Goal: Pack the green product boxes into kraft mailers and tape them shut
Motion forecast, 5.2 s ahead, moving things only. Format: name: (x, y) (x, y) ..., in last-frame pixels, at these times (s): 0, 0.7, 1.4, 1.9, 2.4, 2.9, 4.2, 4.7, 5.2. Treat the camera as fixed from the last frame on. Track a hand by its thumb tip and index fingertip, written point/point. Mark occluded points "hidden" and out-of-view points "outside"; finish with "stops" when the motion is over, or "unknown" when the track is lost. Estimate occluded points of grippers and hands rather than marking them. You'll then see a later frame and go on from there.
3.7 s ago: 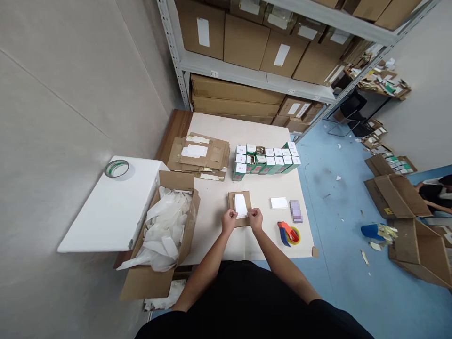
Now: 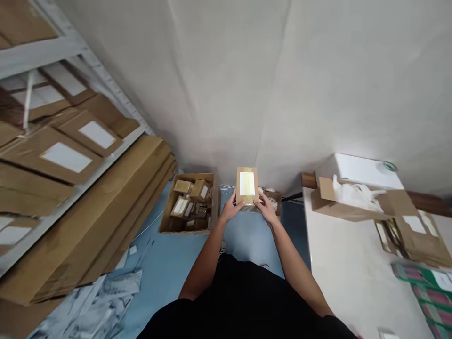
small kraft mailer box: (247, 186) (202, 181) (202, 181) hidden hidden hidden hidden hidden hidden
white shipping label: (246, 184) (200, 179) (200, 179) hidden hidden hidden hidden hidden hidden
orange and blue tape dispenser: outside outside outside outside outside (348, 338) outside outside (416, 264)
left hand: (245, 201)/(236, 187) (178, 180)/(174, 174) (241, 176)/(239, 166) (368, 235)/(369, 221) (438, 310)/(443, 305) (410, 307)/(409, 309) outside outside outside
right hand: (255, 200)/(256, 192) (203, 179)/(210, 173) (259, 187)/(265, 180) (387, 257)/(396, 254) outside (363, 338)/outside outside outside (415, 264)/(420, 265)

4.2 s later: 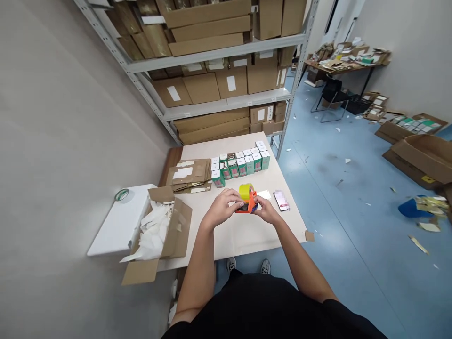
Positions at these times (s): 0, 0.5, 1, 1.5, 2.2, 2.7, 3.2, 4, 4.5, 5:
orange and blue tape dispenser: (247, 200) (230, 205) (209, 214) (159, 208) (123, 229) (118, 228) stops
green product box with white lid: (218, 178) (218, 178) (218, 178) (218, 178) (218, 178) (218, 178) (218, 178) (218, 179) (218, 187) (217, 211)
left hand: (245, 204)/(246, 206) (220, 203)/(222, 204) (177, 203)/(184, 201) (57, 241)/(44, 231) (1, 310)/outside (106, 235)/(105, 227) (183, 195)/(184, 188) (216, 183)/(214, 172) (215, 189)/(213, 179) (212, 218)/(212, 208)
right hand: (249, 211)/(251, 206) (233, 217)/(232, 207) (207, 223)/(208, 214) (156, 219)/(160, 211) (124, 237)/(122, 232) (144, 224)/(141, 215) (201, 198)/(202, 188) (221, 182)/(222, 174) (220, 189)/(218, 181) (219, 213)/(216, 207)

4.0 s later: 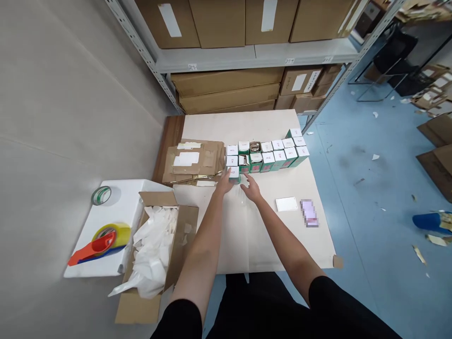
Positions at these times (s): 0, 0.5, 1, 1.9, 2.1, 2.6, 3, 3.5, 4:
green product box with white lid: (234, 175) (234, 187) (233, 221) (229, 231) (231, 231) (235, 237) (239, 239) stops
left hand: (234, 184)/(231, 168) (232, 193)/(230, 179) (229, 235)/(228, 221) (220, 243)/(218, 227) (224, 240)/(227, 225) (235, 251)/(232, 231) (233, 251)/(236, 231) (232, 250)/(237, 230) (234, 229)/(231, 223)
right hand: (242, 185)/(243, 173) (238, 193)/(236, 181) (238, 230)/(234, 220) (230, 245)/(230, 230) (228, 245)/(235, 225) (240, 243)/(236, 230) (245, 250)/(240, 234) (241, 254)/(238, 235) (243, 252)/(243, 232)

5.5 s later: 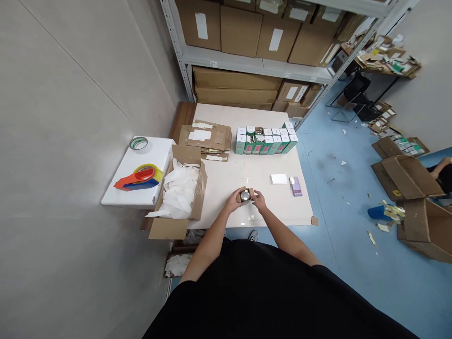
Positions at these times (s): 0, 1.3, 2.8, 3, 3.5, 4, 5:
green product box with white lid: (246, 196) hidden (256, 202) stops
cream bottle with metal lid: (244, 196) (252, 166) (259, 162) (260, 164) (262, 163) (261, 165) (254, 175)
right hand: (252, 194)/(252, 192) (253, 167)/(257, 156) (255, 180)/(270, 151) (258, 183)/(268, 153) (258, 183)/(273, 153) (258, 182)/(276, 153) (252, 191)/(263, 163)

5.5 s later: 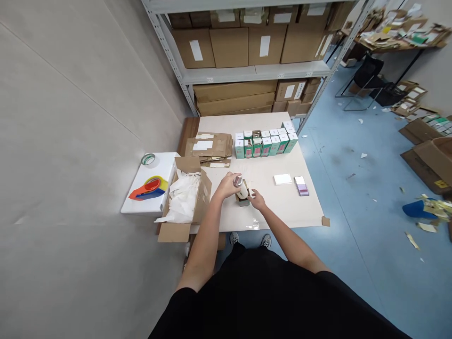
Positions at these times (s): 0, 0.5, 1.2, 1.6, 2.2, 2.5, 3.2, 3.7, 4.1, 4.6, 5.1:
green product box with white lid: (243, 199) (243, 196) (241, 196) (242, 199) (242, 200) (242, 199) (233, 185) stops
left hand: (238, 190)/(242, 176) (243, 199)/(245, 190) (237, 197)/(237, 193) (236, 199)/(238, 193) (240, 204)/(242, 196) (240, 205)/(244, 197) (231, 192)/(233, 184) (228, 195)/(231, 183) (205, 189)/(202, 176) (139, 221)/(133, 210) (116, 235)/(111, 226)
right hand: (248, 197)/(251, 191) (249, 196)/(250, 200) (247, 200)/(247, 198) (246, 202)/(247, 194) (248, 201)/(245, 197) (249, 205)/(245, 198) (237, 194)/(233, 184) (235, 197)/(235, 183) (221, 188)/(222, 178) (156, 200)/(151, 191) (156, 193)/(155, 190)

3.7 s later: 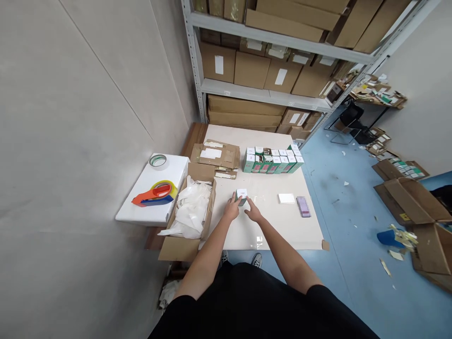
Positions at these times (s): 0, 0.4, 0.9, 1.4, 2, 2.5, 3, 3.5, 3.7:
orange and blue tape dispenser: (155, 194) (155, 194) (159, 197) (163, 189) (255, 191) (294, 216) (310, 229) (325, 235) (325, 235)
left hand: (238, 208)/(241, 195) (223, 200)/(221, 186) (150, 231)/(146, 217) (124, 247)/(119, 235) (208, 197)/(202, 188) (255, 205)/(250, 197) (274, 206)/(268, 198) (285, 201)/(282, 192) (275, 205)/(273, 195)
right hand: (245, 211)/(245, 196) (237, 200)/(237, 190) (165, 207)/(161, 196) (168, 199)/(167, 194) (253, 199)/(254, 198) (289, 220)/(291, 221) (302, 229)/(304, 228) (310, 208)/(308, 201) (298, 204)/(296, 194)

